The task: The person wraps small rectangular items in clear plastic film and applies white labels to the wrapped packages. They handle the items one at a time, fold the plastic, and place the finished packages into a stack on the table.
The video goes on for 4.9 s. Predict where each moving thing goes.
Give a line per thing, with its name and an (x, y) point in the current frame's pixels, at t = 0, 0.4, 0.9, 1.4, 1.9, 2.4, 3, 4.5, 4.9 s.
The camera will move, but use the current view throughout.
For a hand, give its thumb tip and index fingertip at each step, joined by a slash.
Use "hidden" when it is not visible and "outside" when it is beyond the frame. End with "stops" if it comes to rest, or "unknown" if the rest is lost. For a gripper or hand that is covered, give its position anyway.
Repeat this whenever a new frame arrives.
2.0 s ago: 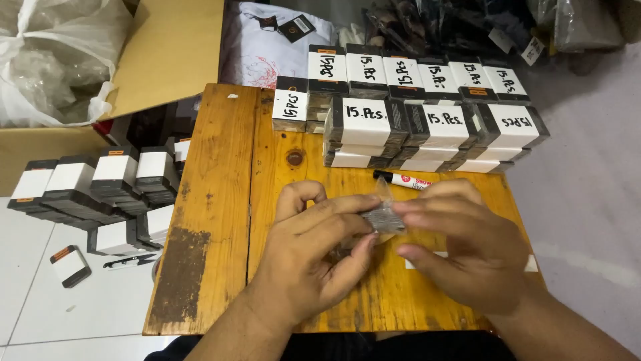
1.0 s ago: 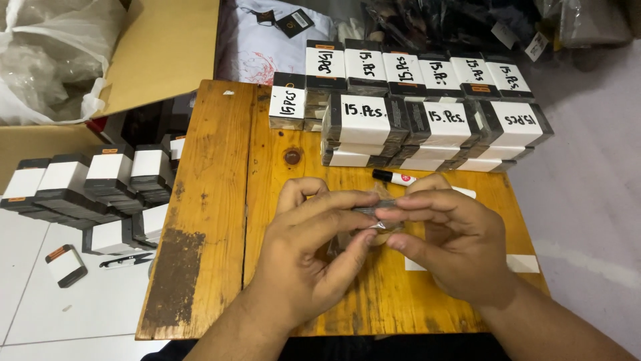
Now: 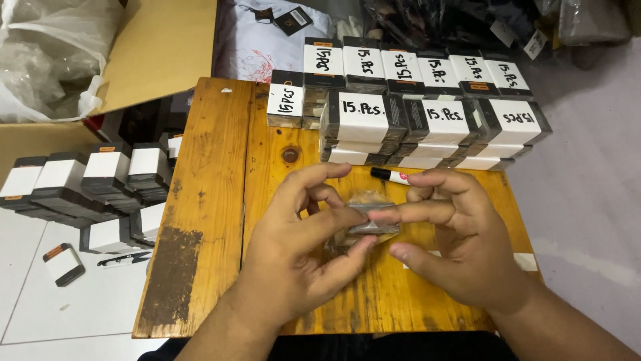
stack of cards wrapped in clear plastic: (367, 222) (368, 221) (364, 221) (361, 219) (360, 222) (363, 225) (362, 230) (355, 230) (355, 231)
left hand: (372, 240)/(368, 221) (375, 235)/(374, 223) (371, 233)/(370, 221) (372, 225)/(369, 221) (369, 225)/(368, 223) (364, 223)/(356, 200) (371, 225)/(371, 218) (378, 251)/(374, 222) (373, 244)/(375, 230)
right hand: (395, 250)/(391, 215) (388, 242)/(402, 195) (388, 227)/(378, 212) (383, 222)/(378, 205) (379, 215)/(375, 206) (379, 220)/(376, 191) (372, 253)/(376, 204) (376, 230)/(378, 228) (382, 237)/(382, 233)

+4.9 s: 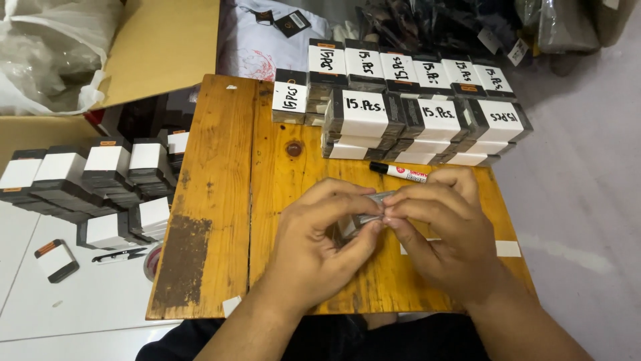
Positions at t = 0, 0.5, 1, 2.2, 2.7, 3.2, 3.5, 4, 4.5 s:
stack of cards wrapped in clear plastic: (364, 214) (367, 211) (368, 212) (374, 215) (371, 222) (372, 241) (372, 257) (364, 265) (367, 269)
left hand: (381, 223)/(383, 211) (378, 227)/(382, 209) (379, 227)/(379, 216) (399, 242)/(386, 223) (392, 237)/(370, 221) (406, 282)/(386, 220) (373, 251)/(366, 244) (366, 260)/(359, 254) (367, 261)/(361, 256)
right hand: (388, 220)/(387, 217) (387, 215)/(387, 213) (393, 212)/(390, 216) (391, 210)/(393, 240) (374, 218)/(380, 241) (371, 230)/(369, 243) (367, 238)/(372, 249) (369, 278)/(361, 256) (368, 254)/(366, 254)

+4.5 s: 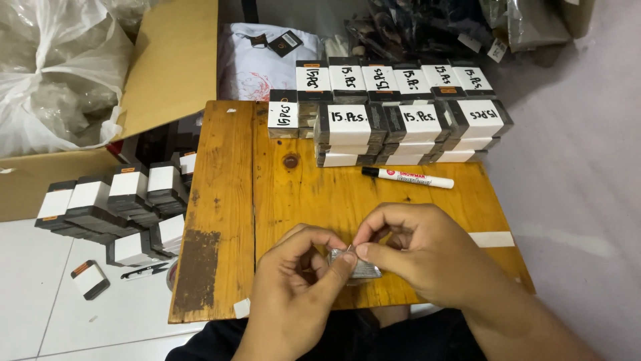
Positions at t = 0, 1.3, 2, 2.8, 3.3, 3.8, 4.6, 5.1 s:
left hand: (354, 257)/(348, 253) (348, 246)/(348, 252) (346, 248)/(346, 233) (363, 279)/(354, 246) (363, 281)/(357, 248) (366, 285)/(356, 250) (363, 280)/(361, 250) (365, 282)/(365, 251)
right hand: (355, 251)/(355, 252) (361, 265)/(354, 253) (357, 257)/(349, 249) (358, 260)/(355, 220) (410, 237)/(395, 236) (404, 240)/(395, 240) (409, 230)/(410, 235) (403, 234)/(408, 239)

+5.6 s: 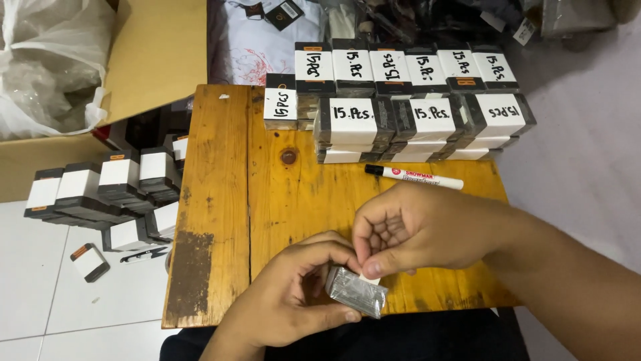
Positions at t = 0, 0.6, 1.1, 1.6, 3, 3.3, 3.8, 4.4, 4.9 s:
stack of cards wrapped in clear plastic: (357, 292) (355, 290) (357, 290) (356, 291) (353, 234) (345, 247) (352, 249) (352, 250) (341, 247)
left hand: (362, 318)/(369, 271) (361, 316)/(367, 270) (359, 314)/(354, 242) (359, 319)/(365, 279) (351, 263)/(329, 217) (341, 265)/(339, 229) (352, 271)/(347, 224) (350, 274)/(330, 216) (349, 271)/(337, 241)
right hand: (365, 278)/(363, 269) (357, 280)/(357, 269) (356, 273)/(352, 248) (363, 265)/(362, 242) (355, 255)/(344, 217) (370, 247)/(344, 205) (351, 242)/(355, 242) (361, 279)/(367, 192) (328, 313)/(368, 234)

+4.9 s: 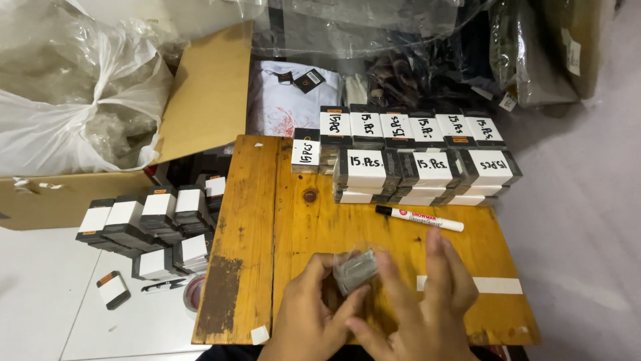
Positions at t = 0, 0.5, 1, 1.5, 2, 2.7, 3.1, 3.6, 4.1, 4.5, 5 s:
stack of cards wrapped in clear plastic: (357, 271) (352, 275) (358, 278) (366, 274) (369, 266) (374, 268) (379, 267) (387, 272) stops
left hand: (364, 291)/(353, 267) (379, 282)/(375, 276) (382, 294)/(368, 240) (384, 292)/(367, 264) (381, 289)/(366, 250) (380, 288)/(360, 251) (384, 287)/(365, 257) (396, 305)/(393, 267) (385, 290)/(386, 271) (384, 290)/(395, 284) (383, 290)/(383, 268)
right hand: (345, 325)/(379, 256) (344, 333)/(358, 256) (359, 326)/(363, 256) (390, 274)/(391, 279) (400, 260)/(400, 261) (382, 217)/(371, 218) (414, 282)/(414, 261) (396, 291)/(412, 271) (396, 292)/(412, 270) (398, 291)/(399, 268) (399, 290)/(393, 271)

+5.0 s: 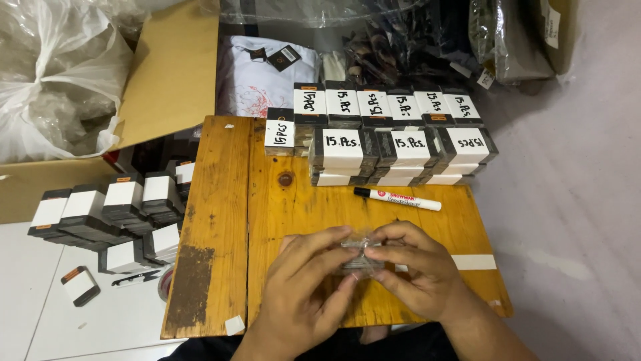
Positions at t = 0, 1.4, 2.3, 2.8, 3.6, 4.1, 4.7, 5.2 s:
left hand: (356, 273)/(355, 250) (368, 260)/(361, 265) (372, 266)/(362, 241) (334, 260)/(369, 251) (356, 280)/(359, 259) (351, 277)/(360, 257) (352, 278)/(366, 261) (353, 278)/(368, 260)
right hand: (374, 272)/(368, 252) (375, 267)/(372, 248) (375, 271)/(370, 254) (377, 274)/(364, 256) (374, 270)/(360, 253) (373, 272)/(384, 251) (374, 272)/(371, 254) (374, 273)/(367, 254)

